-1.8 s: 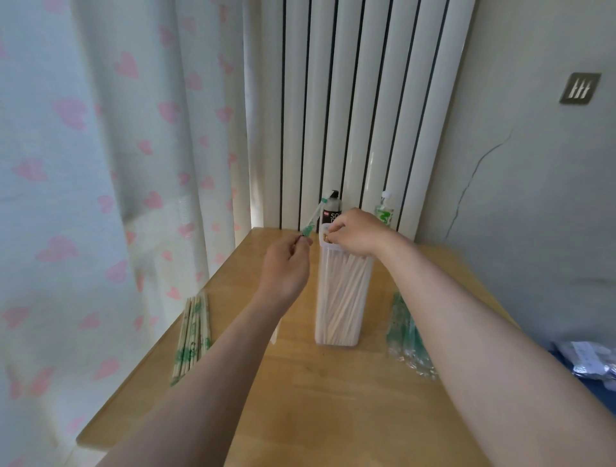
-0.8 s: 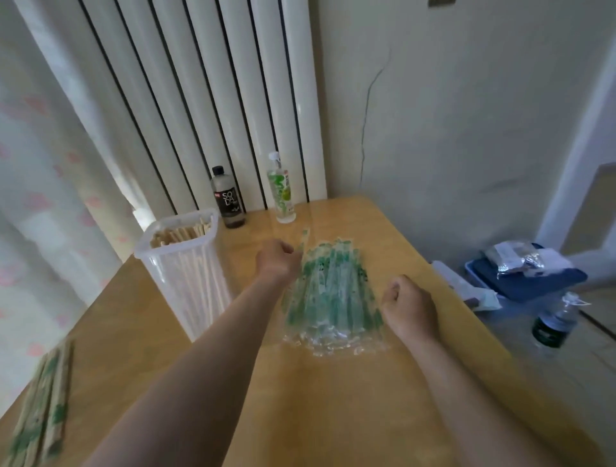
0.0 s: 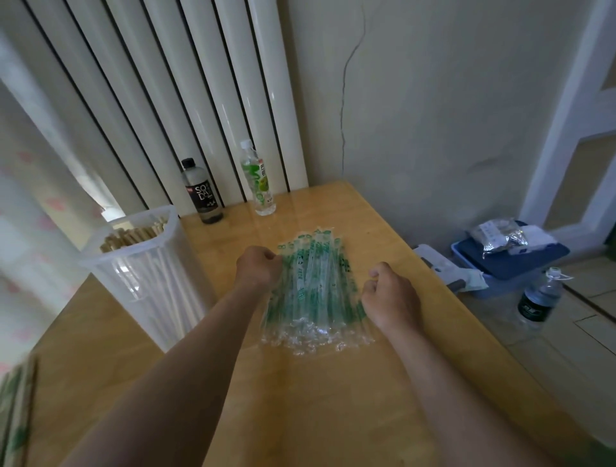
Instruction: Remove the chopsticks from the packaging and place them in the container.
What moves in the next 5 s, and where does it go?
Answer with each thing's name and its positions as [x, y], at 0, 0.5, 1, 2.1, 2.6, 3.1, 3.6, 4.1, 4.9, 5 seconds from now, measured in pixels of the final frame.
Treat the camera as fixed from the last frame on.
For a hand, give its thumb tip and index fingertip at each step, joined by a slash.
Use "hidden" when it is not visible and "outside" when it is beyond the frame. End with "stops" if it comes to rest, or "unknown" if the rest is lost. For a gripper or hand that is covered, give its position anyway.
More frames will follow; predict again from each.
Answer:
pair of wooden chopsticks: [21, 412] [21, 412] [21, 412] [36, 400] [41, 406] [138, 326] [187, 307] [194, 302] [229, 275] [244, 271]
clear green-printed chopstick wrapper: [21, 412] [21, 412] [21, 412] [42, 403] [53, 405] [138, 326] [185, 311] [185, 313] [129, 325] [94, 324]
left hand: [278, 255]/[278, 270] [256, 280]/[254, 298] [39, 415]/[51, 406] outside/[8, 455] outside [95, 364]/[105, 379] [155, 331]/[173, 352] [154, 330]/[169, 356] [88, 344]/[81, 381] [54, 339]/[53, 378]
right hand: [374, 277]/[371, 269] [336, 266]/[323, 270] [108, 391]/[99, 405] [30, 432]/[33, 448] [72, 419]/[37, 432] [119, 306]/[103, 310] [176, 277]/[175, 278] [179, 284]/[182, 289] [280, 243]/[278, 247] [288, 246]/[286, 249]

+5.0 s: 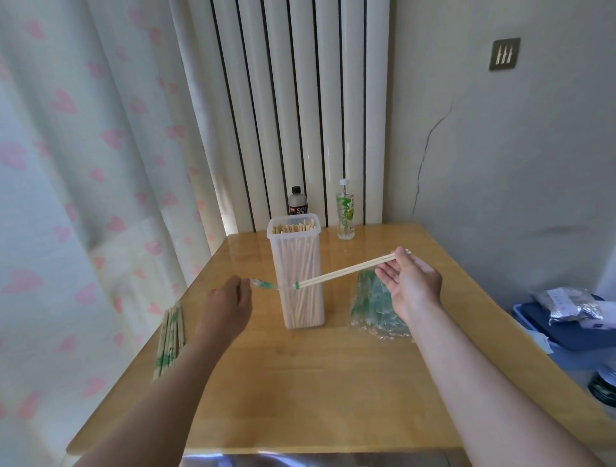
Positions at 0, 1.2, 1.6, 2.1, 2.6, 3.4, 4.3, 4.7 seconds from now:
pair of wooden chopsticks: [350, 269] [291, 203] [303, 171] [283, 227] hidden hidden hidden hidden
clear green-printed chopstick wrapper: [250, 282] [236, 229] [236, 232] [245, 237] [264, 232] [359, 268] [359, 290] hidden
left hand: [244, 280]/[242, 302] [233, 231]/[243, 240] [235, 235]/[245, 246] [244, 241]/[253, 250] [262, 237]/[272, 247] [355, 262]/[357, 272] [356, 270]/[355, 280] [365, 269]/[365, 276]
right hand: [394, 253]/[393, 254] [296, 149]/[295, 140] [325, 121]/[324, 117] [280, 223]/[282, 226] [284, 200]/[292, 222] [450, 295]/[450, 312] [449, 293]/[452, 309] [453, 293]/[460, 305]

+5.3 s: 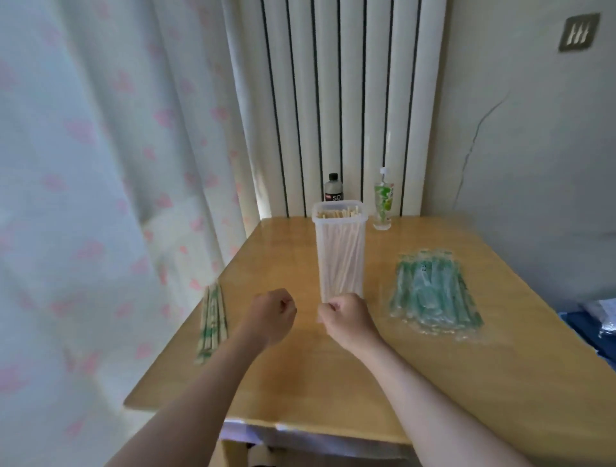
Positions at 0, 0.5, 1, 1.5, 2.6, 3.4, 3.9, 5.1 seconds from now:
pair of wooden chopsticks: [222, 313] [222, 313] [221, 315] [227, 305] [349, 267] [361, 268] [369, 266] [375, 159]
clear green-printed chopstick wrapper: [222, 313] [222, 313] [221, 315] [227, 305] [346, 269] [344, 275] [359, 270] [302, 192]
left hand: [287, 303]/[290, 313] [207, 331]/[213, 331] [207, 335]/[216, 326] [206, 332]/[216, 325] [340, 275]/[330, 287] [336, 279]/[322, 291] [365, 274]/[361, 262] [300, 192]/[308, 203]
right hand: [322, 308]/[332, 327] [228, 332]/[227, 330] [215, 332]/[232, 326] [234, 314]/[238, 322] [358, 257]/[348, 262] [366, 258]/[354, 263] [369, 257]/[360, 264] [389, 128]/[396, 132]

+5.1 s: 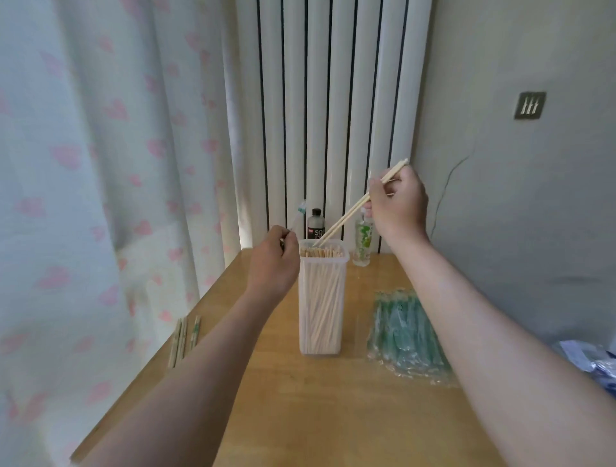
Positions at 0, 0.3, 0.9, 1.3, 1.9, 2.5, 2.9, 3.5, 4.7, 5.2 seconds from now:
pair of wooden chopsticks: [361, 203] [336, 218] [313, 254] hidden hidden hidden hidden hidden hidden hidden
clear green-printed chopstick wrapper: [290, 229] [284, 234] [280, 252] [313, 260] [384, 299] [381, 319] hidden hidden hidden hidden
left hand: [289, 231]/[295, 241] [284, 235]/[291, 245] [283, 250]/[288, 263] [303, 263]/[314, 269] [388, 279]/[386, 281] [391, 297]/[389, 303] [387, 291]/[386, 301] [339, 319]/[341, 327] [172, 386]/[180, 372] [172, 373]/[176, 351]
right hand: [374, 178]/[380, 183] [334, 207]/[342, 173] [312, 249]/[324, 258] [352, 206]/[342, 218] [467, 334]/[465, 348] [463, 334]/[457, 344] [464, 335]/[461, 348] [375, 318]/[368, 335] [185, 376]/[193, 379] [201, 358]/[202, 357]

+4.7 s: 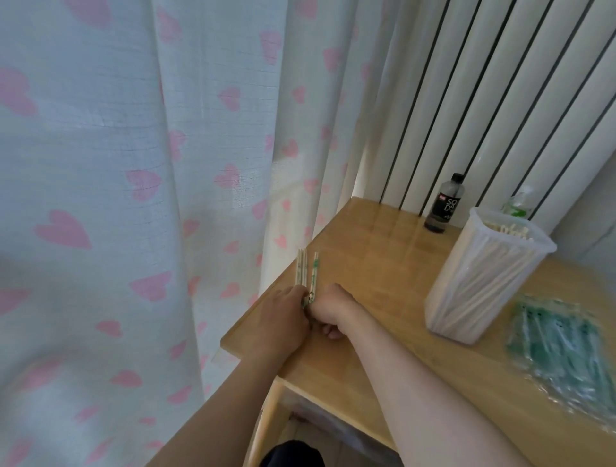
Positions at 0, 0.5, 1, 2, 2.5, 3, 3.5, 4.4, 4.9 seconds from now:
pair of wooden chopsticks: [314, 279] [324, 281] [409, 283] [515, 307] [524, 309] [533, 318] [563, 324] [491, 220] [480, 229]
clear green-printed chopstick wrapper: [314, 279] [324, 281] [412, 284] [515, 313] [508, 319] [512, 320] [485, 250] [460, 215] [448, 223]
left hand: [300, 313]/[307, 303] [302, 301]/[306, 282] [419, 292]/[404, 304] [531, 323]/[501, 341] [527, 331]/[497, 340] [521, 322]/[514, 332] [498, 256]/[488, 276] [460, 220]/[462, 232] [448, 226]/[454, 239]
right hand: [311, 308]/[314, 313] [331, 298]/[334, 297] [496, 278]/[464, 265] [560, 307]/[537, 303] [565, 307]/[555, 306] outside/[613, 319] outside [529, 189]/[518, 194] [489, 222]/[501, 238]

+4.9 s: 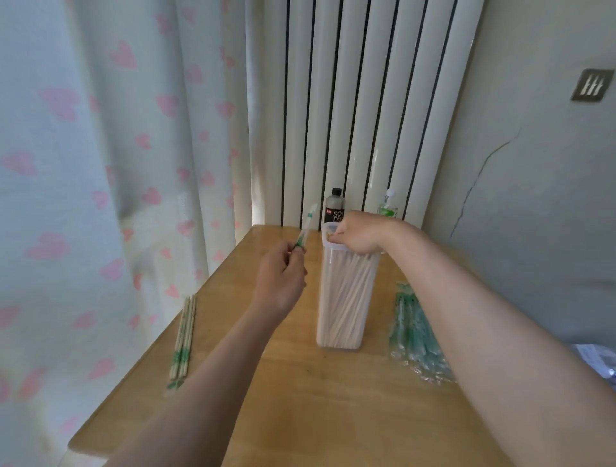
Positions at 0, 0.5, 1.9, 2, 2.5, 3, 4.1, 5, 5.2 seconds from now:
clear green-printed chopstick wrapper: [298, 244] [393, 275] [410, 315] hidden hidden hidden hidden hidden hidden
wrapped pair of chopsticks: [180, 339] [180, 339] [180, 339] [180, 339] [180, 339] [180, 339] [176, 336] [327, 312] [331, 314]
left hand: [296, 247]/[306, 258] [388, 280]/[402, 284] [415, 286]/[415, 295] [415, 291]/[413, 300] [356, 314]/[342, 336] [194, 348]/[188, 347] [174, 351]/[172, 348] [327, 300]/[322, 302] [334, 300]/[328, 303]
right hand: [336, 234]/[344, 248] [467, 228]/[448, 242] [504, 344]/[496, 356] [503, 346]/[494, 357] [382, 337]/[401, 355] [258, 359]/[259, 381] [265, 356]/[267, 378] [335, 369]/[333, 373] [343, 368]/[343, 373]

